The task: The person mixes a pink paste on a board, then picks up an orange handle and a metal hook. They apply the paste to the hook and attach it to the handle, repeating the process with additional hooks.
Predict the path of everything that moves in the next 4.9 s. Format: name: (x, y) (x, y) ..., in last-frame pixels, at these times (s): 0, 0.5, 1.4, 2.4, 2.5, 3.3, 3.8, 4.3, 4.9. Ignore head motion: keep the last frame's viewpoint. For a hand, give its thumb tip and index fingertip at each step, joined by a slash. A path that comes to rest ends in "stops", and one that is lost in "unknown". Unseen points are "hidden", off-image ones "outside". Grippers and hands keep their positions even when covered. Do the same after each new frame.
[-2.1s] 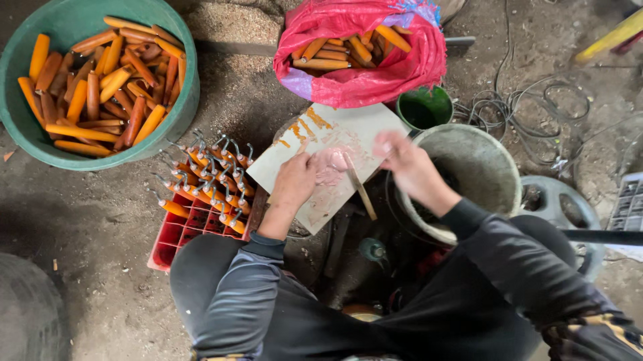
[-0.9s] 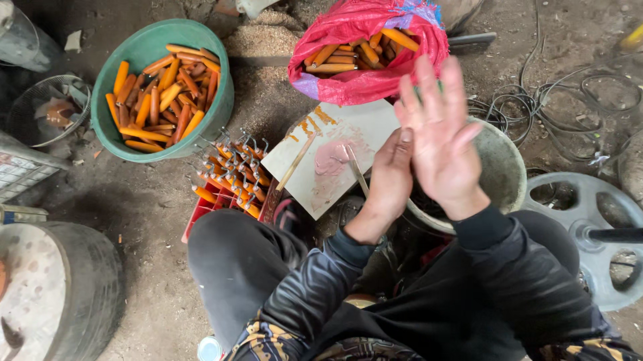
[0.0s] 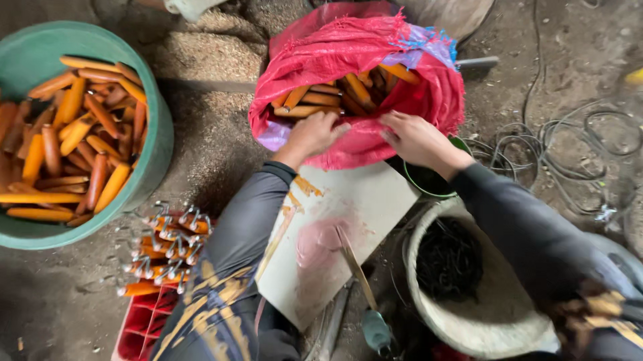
orange wooden handle with metal ferrule: hidden hidden (446, 143) (247, 271) (249, 271) (253, 275) (288, 294) (317, 294) (270, 283)
bent metal hook: hidden hidden hidden hidden hidden hidden (420, 251) (357, 279) (342, 230)
left hand: (346, 129)/(333, 121) (324, 103)/(312, 81) (374, 131)/(368, 127) (224, 244)/(235, 245) (230, 245)/(241, 245) (224, 247)/(231, 237) (305, 263)/(303, 262) (343, 278)/(342, 271) (285, 256)/(270, 241)
right hand: (384, 135)/(383, 122) (365, 101)/(371, 96) (467, 163)/(457, 167) (445, 248)/(446, 247) (444, 249)/(446, 250) (469, 293)/(470, 294) (426, 256)/(423, 249) (368, 291)/(359, 283) (351, 237)/(349, 244)

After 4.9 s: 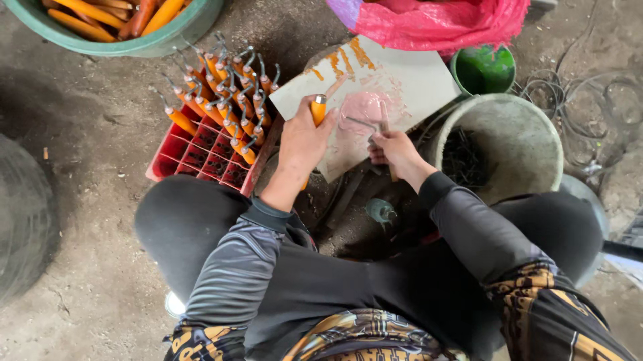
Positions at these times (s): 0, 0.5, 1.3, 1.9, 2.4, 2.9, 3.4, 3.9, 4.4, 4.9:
orange wooden handle with metal ferrule: (311, 138) (312, 135) (315, 130) (317, 123) (321, 119) (327, 118) (331, 122) (336, 122) (333, 137) (352, 142)
bent metal hook: (368, 127) (364, 127) (372, 123) (380, 116) (396, 101) (389, 129) (415, 105) (403, 116) (406, 128) (403, 145)
left hand: (336, 110)/(319, 98) (335, 107)/(316, 96) (339, 106)/(317, 90) (333, 110)/(312, 101) (336, 115)/(323, 101) (346, 114)/(329, 98) (353, 122)/(345, 106) (362, 128)/(353, 106) (361, 147)/(363, 127) (369, 153)/(378, 131)
right hand: (376, 135)/(371, 143) (377, 129)/(378, 129) (389, 119)/(396, 116) (379, 128)/(384, 126) (394, 118)/(401, 123) (389, 137)/(397, 143) (425, 122)/(424, 136) (416, 132)/(414, 147) (415, 149)/(428, 153) (406, 164)/(420, 165)

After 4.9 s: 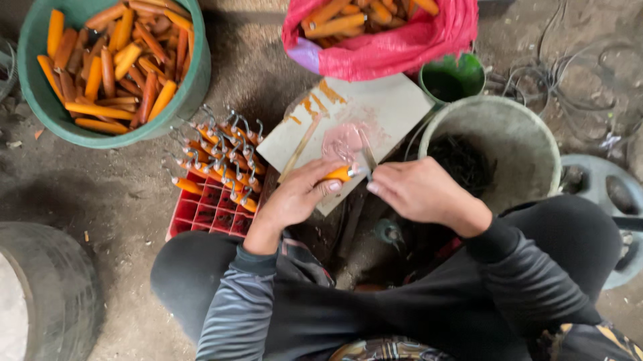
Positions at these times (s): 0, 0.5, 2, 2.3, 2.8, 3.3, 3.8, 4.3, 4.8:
orange wooden handle with metal ferrule: (321, 179) (310, 168) (313, 160) (324, 164) (318, 162) (303, 159) (309, 174) (323, 194) (325, 200)
bent metal hook: (366, 173) (385, 155) (374, 145) (365, 153) (369, 149) (372, 148) (375, 161) (368, 183) (371, 190)
left hand: (338, 187)/(344, 165) (333, 175)/(331, 150) (335, 164)/(332, 137) (345, 170)/(340, 145) (341, 168)/(337, 142) (326, 166)/(326, 140) (333, 182)/(337, 159) (338, 189)/(345, 178) (347, 202)/(352, 188)
right hand: (372, 191)/(387, 189) (405, 176)/(419, 178) (390, 164)/(384, 177) (377, 168)/(379, 186) (374, 172)/(367, 184) (388, 163)/(389, 179) (388, 178)/(402, 179) (371, 198)/(382, 192) (374, 201)/(388, 196)

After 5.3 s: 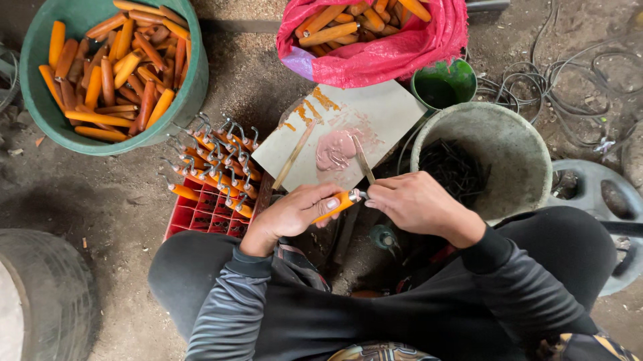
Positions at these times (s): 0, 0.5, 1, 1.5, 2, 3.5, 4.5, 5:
orange wooden handle with metal ferrule: (321, 211) (311, 210) (287, 168) (282, 159) (307, 173) (298, 166) (315, 185) (315, 204)
bent metal hook: (365, 196) (364, 180) (376, 147) (359, 151) (364, 130) (366, 143) (359, 175) (367, 178)
left hand: (340, 202)/(346, 205) (328, 194)/(335, 205) (301, 169)/(289, 154) (295, 155)/(287, 145) (310, 157)/(307, 144) (318, 170)/(318, 148) (332, 190)/(337, 168) (332, 193)/(335, 193)
right hand: (371, 205)/(384, 199) (377, 196)/(389, 194) (372, 156)/(382, 162) (367, 161)/(367, 170) (379, 146)/(381, 161) (380, 158)/(385, 173) (360, 190)/(372, 186) (379, 190)/(392, 185)

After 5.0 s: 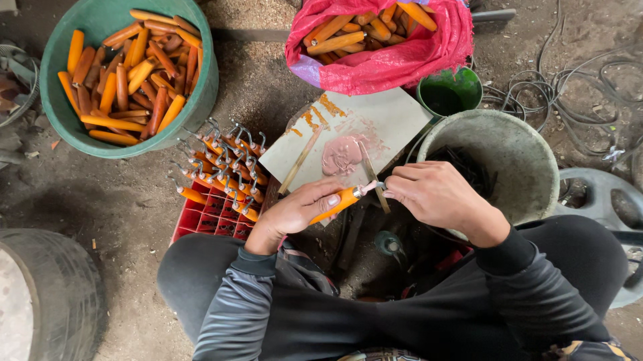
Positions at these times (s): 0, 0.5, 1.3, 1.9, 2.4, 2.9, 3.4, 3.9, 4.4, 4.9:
orange wooden handle with metal ferrule: (323, 210) (324, 212) (324, 217) (312, 205) (311, 185) (312, 184) (311, 180) (318, 186) (327, 187) (323, 199)
bent metal hook: (375, 185) (368, 192) (362, 202) (385, 182) (371, 166) (370, 159) (376, 155) (373, 170) (367, 182) (376, 174)
left hand: (341, 199)/(344, 198) (336, 194)/(353, 194) (337, 197)/(344, 214) (327, 197)/(337, 192) (326, 185)/(330, 170) (325, 181)/(330, 169) (326, 179)/(328, 165) (336, 186)/(339, 174) (345, 192)/(347, 177) (333, 185)/(341, 180)
right hand: (387, 197)/(400, 192) (374, 203)/(385, 197) (368, 213)/(378, 206) (412, 193)/(423, 190) (392, 180)/(394, 197) (388, 175)/(390, 191) (391, 176)/(398, 186) (384, 188)/(397, 188) (367, 199)/(379, 196) (393, 190)/(404, 189)

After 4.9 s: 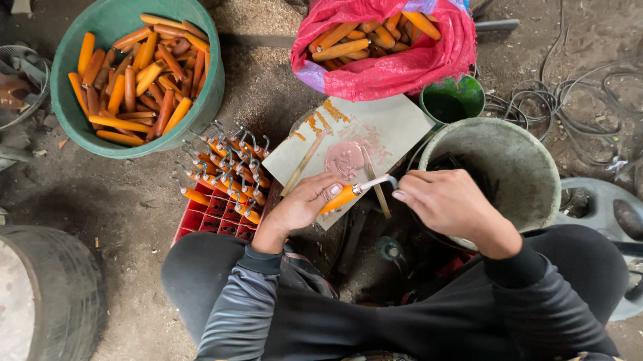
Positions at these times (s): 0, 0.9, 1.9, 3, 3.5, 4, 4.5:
orange wooden handle with metal ferrule: (328, 204) (341, 182) (340, 186) (334, 182) (323, 177) (322, 179) (319, 180)
bent metal hook: (382, 179) (377, 171) (370, 176) (395, 155) (397, 159) stops
left hand: (338, 190)/(346, 185) (359, 188)/(355, 169) (360, 189)/(354, 170) (344, 177)/(345, 162) (340, 183)/(338, 164) stops
right hand: (398, 195)/(408, 195) (399, 178)/(399, 200) (385, 188)/(385, 206) (414, 171)/(424, 190) (413, 178)/(426, 183) stops

